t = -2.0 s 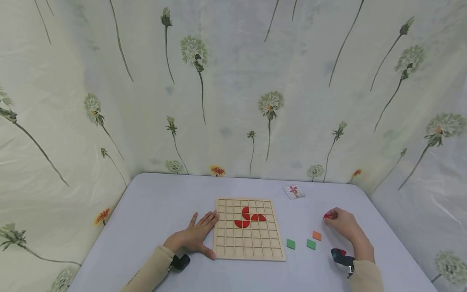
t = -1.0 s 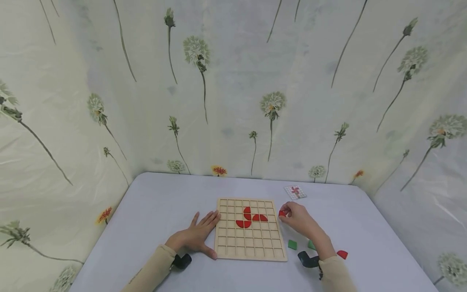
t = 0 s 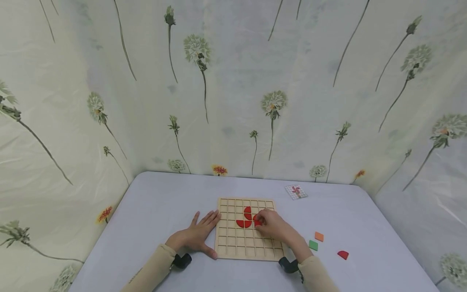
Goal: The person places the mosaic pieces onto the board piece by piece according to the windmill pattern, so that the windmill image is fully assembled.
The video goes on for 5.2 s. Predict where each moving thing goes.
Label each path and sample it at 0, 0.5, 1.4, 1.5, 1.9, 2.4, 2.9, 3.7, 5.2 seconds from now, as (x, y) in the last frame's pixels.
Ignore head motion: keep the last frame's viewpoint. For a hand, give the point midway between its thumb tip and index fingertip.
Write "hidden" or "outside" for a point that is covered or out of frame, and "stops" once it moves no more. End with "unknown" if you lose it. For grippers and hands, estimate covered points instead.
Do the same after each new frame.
right hand: (263, 221) (263, 222) (263, 222) (263, 222) (265, 220) (279, 221) (303, 230) (342, 246) (343, 242)

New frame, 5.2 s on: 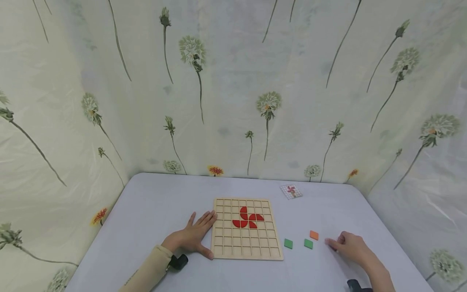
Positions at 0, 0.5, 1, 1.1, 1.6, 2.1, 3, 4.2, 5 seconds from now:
red quarter-circle tile: hidden (333, 245) (333, 245) (332, 244) (330, 242) (311, 231) (263, 227) (254, 231) (253, 232)
right hand: (337, 240) (338, 236) (338, 240) (337, 240) (333, 238) (315, 229) (270, 225) (260, 229) (261, 229)

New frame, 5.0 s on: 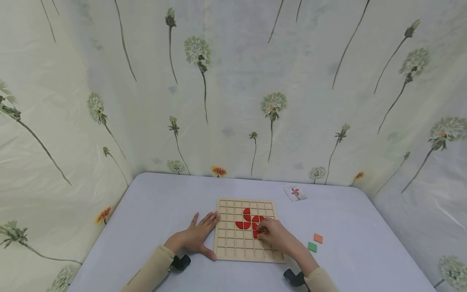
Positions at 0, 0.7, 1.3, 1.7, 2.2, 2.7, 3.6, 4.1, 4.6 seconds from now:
green square tile: (292, 246) (292, 246) (292, 246) (292, 246) (292, 244) (290, 239) (259, 229) (250, 233) (249, 234)
right hand: (264, 231) (271, 229) (294, 234) (298, 240) (300, 242) (297, 236) (266, 227) (258, 231) (257, 232)

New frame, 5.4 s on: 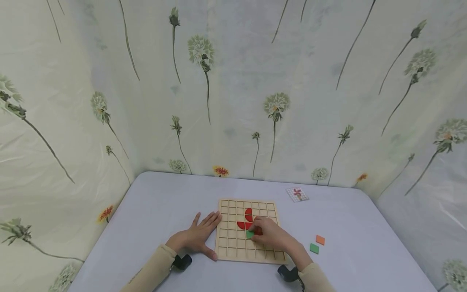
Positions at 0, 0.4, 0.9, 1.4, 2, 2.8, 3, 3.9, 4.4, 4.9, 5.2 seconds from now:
orange square tile: (320, 240) (320, 240) (320, 240) (320, 240) (320, 240) (320, 240) (320, 240) (320, 240) (320, 239) (307, 233) (287, 232)
right hand: (258, 232) (258, 232) (258, 232) (258, 232) (261, 229) (308, 234) (319, 234) (326, 238) (326, 236) (313, 231) (294, 229)

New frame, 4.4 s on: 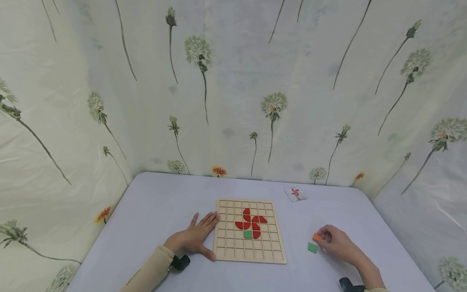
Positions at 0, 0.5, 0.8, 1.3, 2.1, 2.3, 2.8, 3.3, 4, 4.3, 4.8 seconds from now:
orange square tile: (317, 238) (305, 232) (285, 232) (261, 233) (250, 242) stops
right hand: (324, 235) (311, 230) (292, 229) (268, 231) (259, 239) (259, 239) (257, 240) (257, 239) (287, 235) (304, 235) (318, 241)

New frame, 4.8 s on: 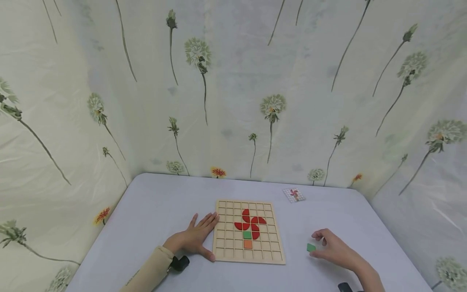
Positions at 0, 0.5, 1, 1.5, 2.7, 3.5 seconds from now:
green square tile: (311, 247) (311, 248) (311, 248) (309, 246) (256, 245) (249, 254)
right hand: (317, 241) (317, 245) (317, 245) (315, 243) (265, 242) (258, 249)

